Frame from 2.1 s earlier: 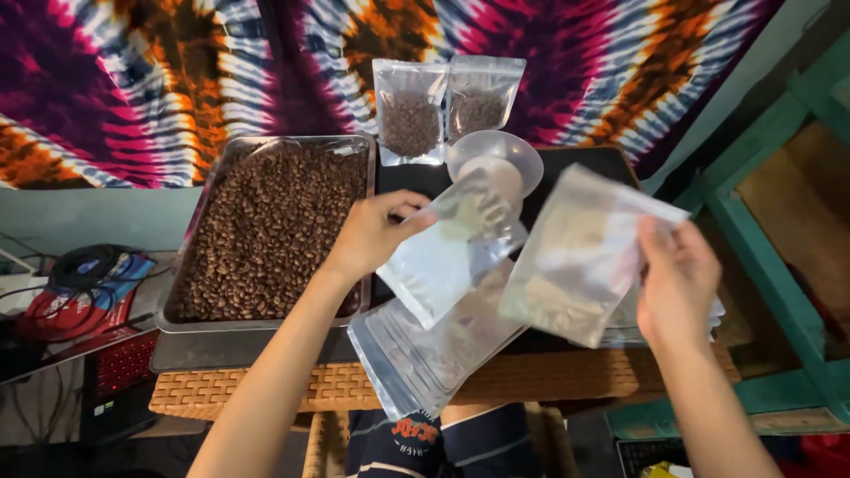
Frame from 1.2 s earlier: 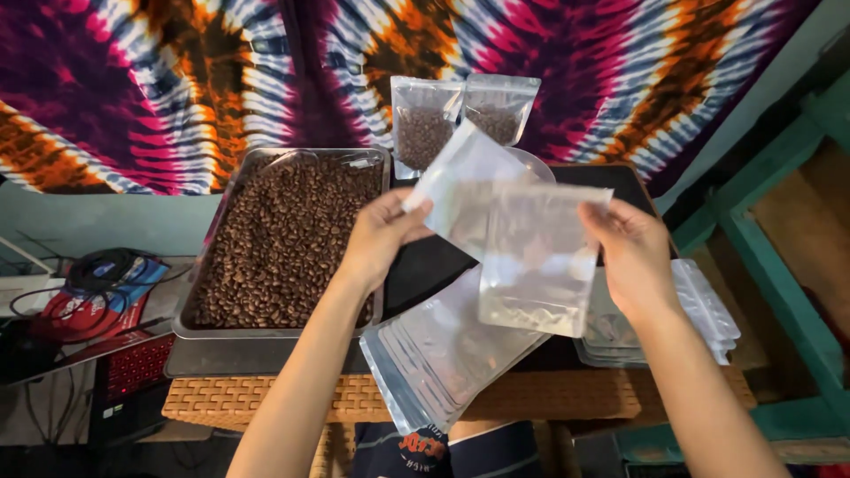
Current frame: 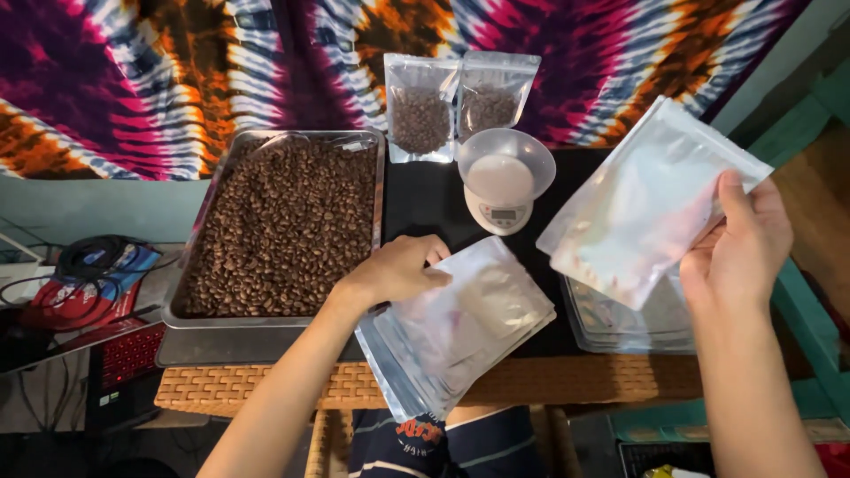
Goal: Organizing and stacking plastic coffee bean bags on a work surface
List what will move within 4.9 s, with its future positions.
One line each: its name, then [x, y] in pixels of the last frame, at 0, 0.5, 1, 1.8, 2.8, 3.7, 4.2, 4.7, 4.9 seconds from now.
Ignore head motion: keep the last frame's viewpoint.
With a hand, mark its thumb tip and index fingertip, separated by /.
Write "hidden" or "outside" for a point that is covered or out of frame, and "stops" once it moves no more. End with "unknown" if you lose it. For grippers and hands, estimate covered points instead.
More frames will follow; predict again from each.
bunch of empty plastic pouches: [648, 202] [616, 225] [632, 200] [617, 241] [610, 231] [617, 191] [539, 204] [583, 202] [595, 193]
empty clear plastic pouch: [467, 316] [488, 201] hidden hidden hidden hidden hidden hidden hidden
left hand: [446, 278]/[446, 265] [457, 205]/[459, 181] [473, 286]/[453, 269] [447, 163]/[452, 148] [434, 193]/[429, 181] [438, 246]/[436, 231] [490, 173]/[497, 161] [459, 269]/[451, 250] [453, 240]/[447, 222]
right hand: [728, 173]/[730, 158] [667, 184]/[669, 177] [706, 173]/[725, 152] [675, 188]/[662, 178] [674, 192]/[662, 171] [681, 182]/[681, 181] [594, 172]/[603, 162] [638, 173]/[631, 174] [652, 179]/[637, 181]

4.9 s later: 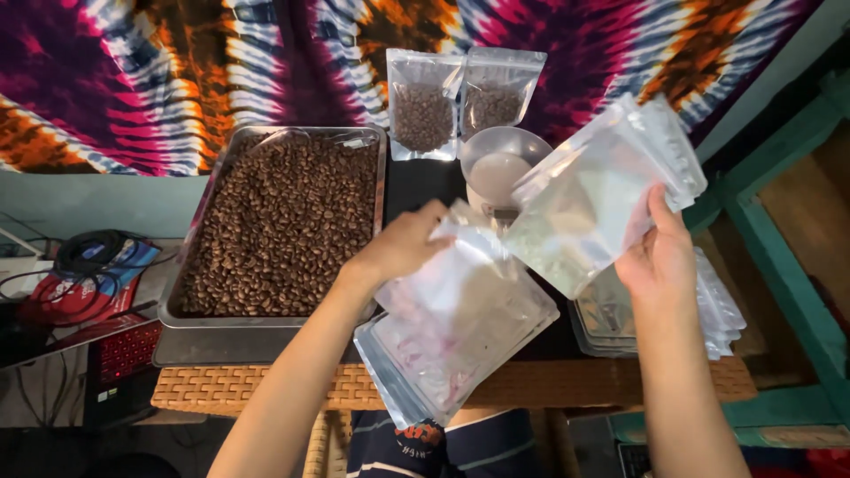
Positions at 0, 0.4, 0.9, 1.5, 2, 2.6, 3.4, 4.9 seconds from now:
bunch of empty plastic pouches: [602, 197] [549, 218] [598, 203] [553, 220] [598, 198] [534, 207] [510, 250] [656, 295]
left hand: [457, 243]/[450, 225] [473, 182]/[485, 180] [454, 274]/[442, 263] [487, 161]/[490, 167] [447, 244]/[439, 228] [528, 180]/[481, 157] [510, 214]/[498, 204] [607, 283]/[594, 235]
right hand: [661, 183]/[646, 184] [600, 193]/[603, 176] [657, 186]/[653, 165] [597, 180]/[597, 162] [665, 179]/[660, 172] [576, 173]/[603, 144] [525, 214]/[520, 183] [688, 275]/[712, 258]

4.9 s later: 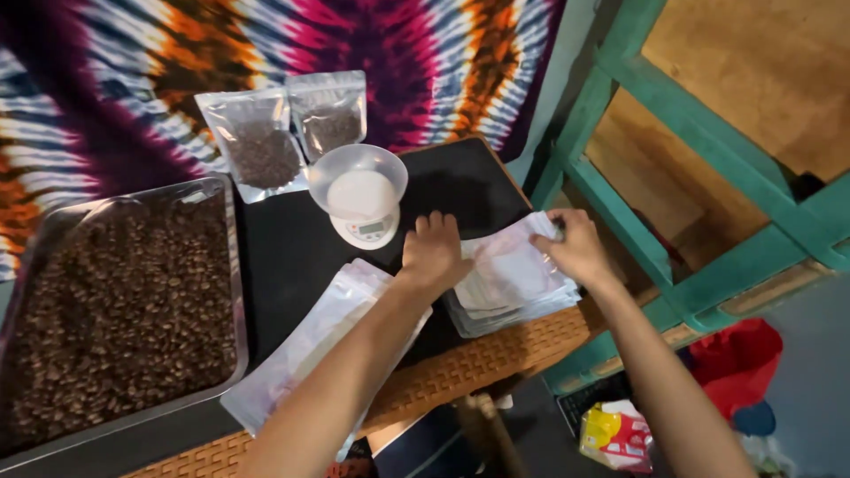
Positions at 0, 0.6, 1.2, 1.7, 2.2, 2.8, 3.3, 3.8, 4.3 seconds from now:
stack of empty plastic pouches: [511, 285] [511, 280] [505, 279] [510, 272] [503, 267] [504, 251] [475, 255] stops
bunch of empty plastic pouches: hidden hidden hidden hidden hidden hidden hidden [332, 341] [315, 246]
left hand: [471, 265]/[449, 225] [511, 330]/[488, 243] [494, 331]/[485, 239] [494, 328]/[484, 242] [500, 327]/[482, 239] [508, 304]/[482, 220] [417, 273]/[402, 232] [304, 331]/[290, 315] [302, 257]/[290, 236]
right hand: [534, 238]/[550, 218] [534, 328]/[497, 228] [544, 330]/[505, 240] [527, 235]/[537, 214] [516, 255]/[540, 252] [521, 239]/[540, 224] [510, 216]/[529, 187] [375, 308]/[390, 272] [356, 222]/[369, 181]

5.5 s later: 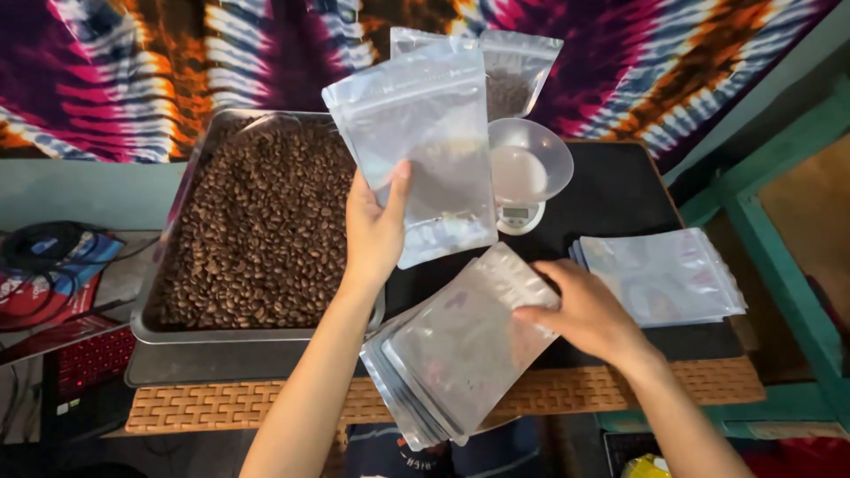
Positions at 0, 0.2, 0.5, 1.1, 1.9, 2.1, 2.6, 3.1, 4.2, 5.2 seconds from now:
bunch of empty plastic pouches: [418, 153] [416, 156] [390, 147] [420, 167] [408, 161] [427, 163] [432, 175] [408, 156] [445, 183] [434, 185]
empty clear plastic pouch: [471, 339] [498, 304] [536, 251] hidden hidden hidden hidden hidden hidden hidden
left hand: [405, 165]/[402, 147] [398, 164]/[391, 146] [376, 165]/[377, 155] [415, 169]/[391, 150] [396, 166]/[380, 152] [413, 172]/[409, 157] [420, 176]/[400, 161] [391, 171]/[369, 148] [413, 182]/[401, 156] [423, 200]/[385, 172]
right hand: [514, 313]/[537, 267] [543, 277]/[557, 242] [600, 227]/[606, 215] [527, 265]/[553, 229] [576, 230]/[590, 212] [553, 201]/[582, 176] [561, 234]/[586, 207] [562, 297]/[578, 259] [492, 134]/[481, 105] [460, 211]/[469, 179]

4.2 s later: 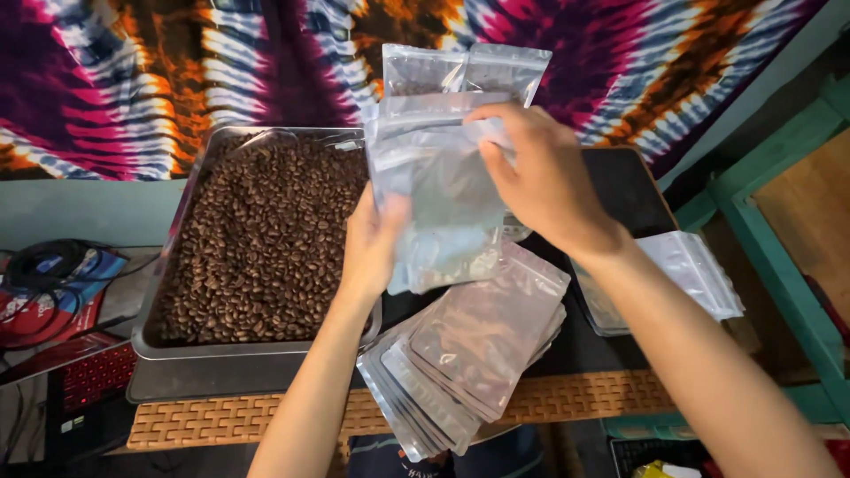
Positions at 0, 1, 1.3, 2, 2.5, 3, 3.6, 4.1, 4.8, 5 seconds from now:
stack of empty plastic pouches: [664, 281] [664, 281] [664, 281] [664, 281] [664, 281] [664, 281] [664, 281] [698, 296] [747, 272] [766, 275]
bunch of empty plastic pouches: [436, 193] [427, 194] [432, 206] [428, 224] [446, 139] [639, 215] [653, 273] [666, 281] hidden hidden
left hand: [403, 192]/[393, 167] [415, 209]/[378, 183] [419, 213]/[396, 197] [423, 224]/[394, 198] [374, 170]/[361, 146] [578, 211]/[555, 204] [602, 269]/[571, 232] [612, 267]/[572, 220] [640, 254]/[618, 206] [641, 247]/[631, 214]
right hand: [479, 144]/[467, 116] [453, 219]/[462, 187] [450, 208]/[469, 172] [428, 196]/[431, 166] [520, 102]/[525, 84] [714, 194]/[720, 190] [704, 254]/[714, 265] [702, 289]/[713, 282] [699, 300]/[741, 271] [716, 281]/[751, 271]

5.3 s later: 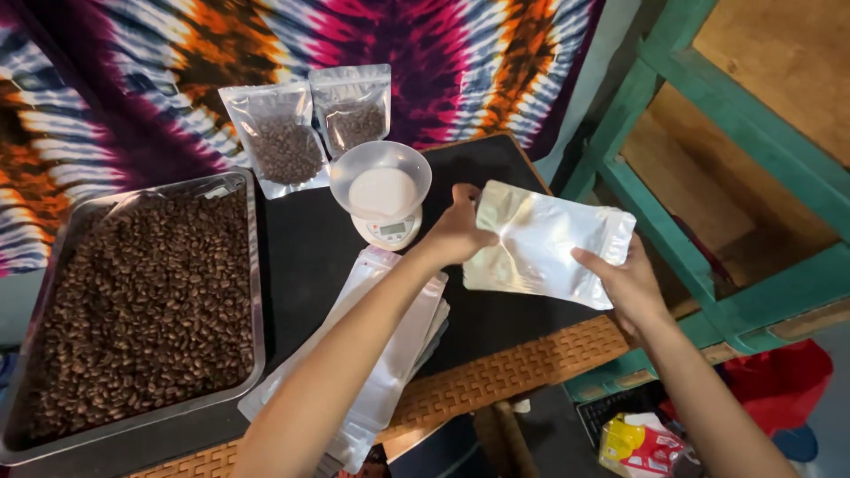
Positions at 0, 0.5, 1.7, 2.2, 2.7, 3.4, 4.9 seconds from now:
stack of empty plastic pouches: [547, 246] [534, 244] [532, 247] [535, 268] stops
bunch of empty plastic pouches: hidden hidden [361, 348] [361, 348] [382, 340] [441, 240] [352, 258]
left hand: [500, 236]/[476, 195] [516, 212]/[523, 172] [509, 229]/[470, 219] [536, 242]/[503, 223] [382, 351]/[331, 304] [333, 328]/[332, 309] [72, 322]/[255, 254]
right hand: [564, 247]/[609, 229] [544, 259]/[594, 267] [554, 247]/[557, 222] [585, 215]/[584, 210] [416, 314]/[430, 262] [486, 246]/[534, 215] [425, 223]/[440, 199]

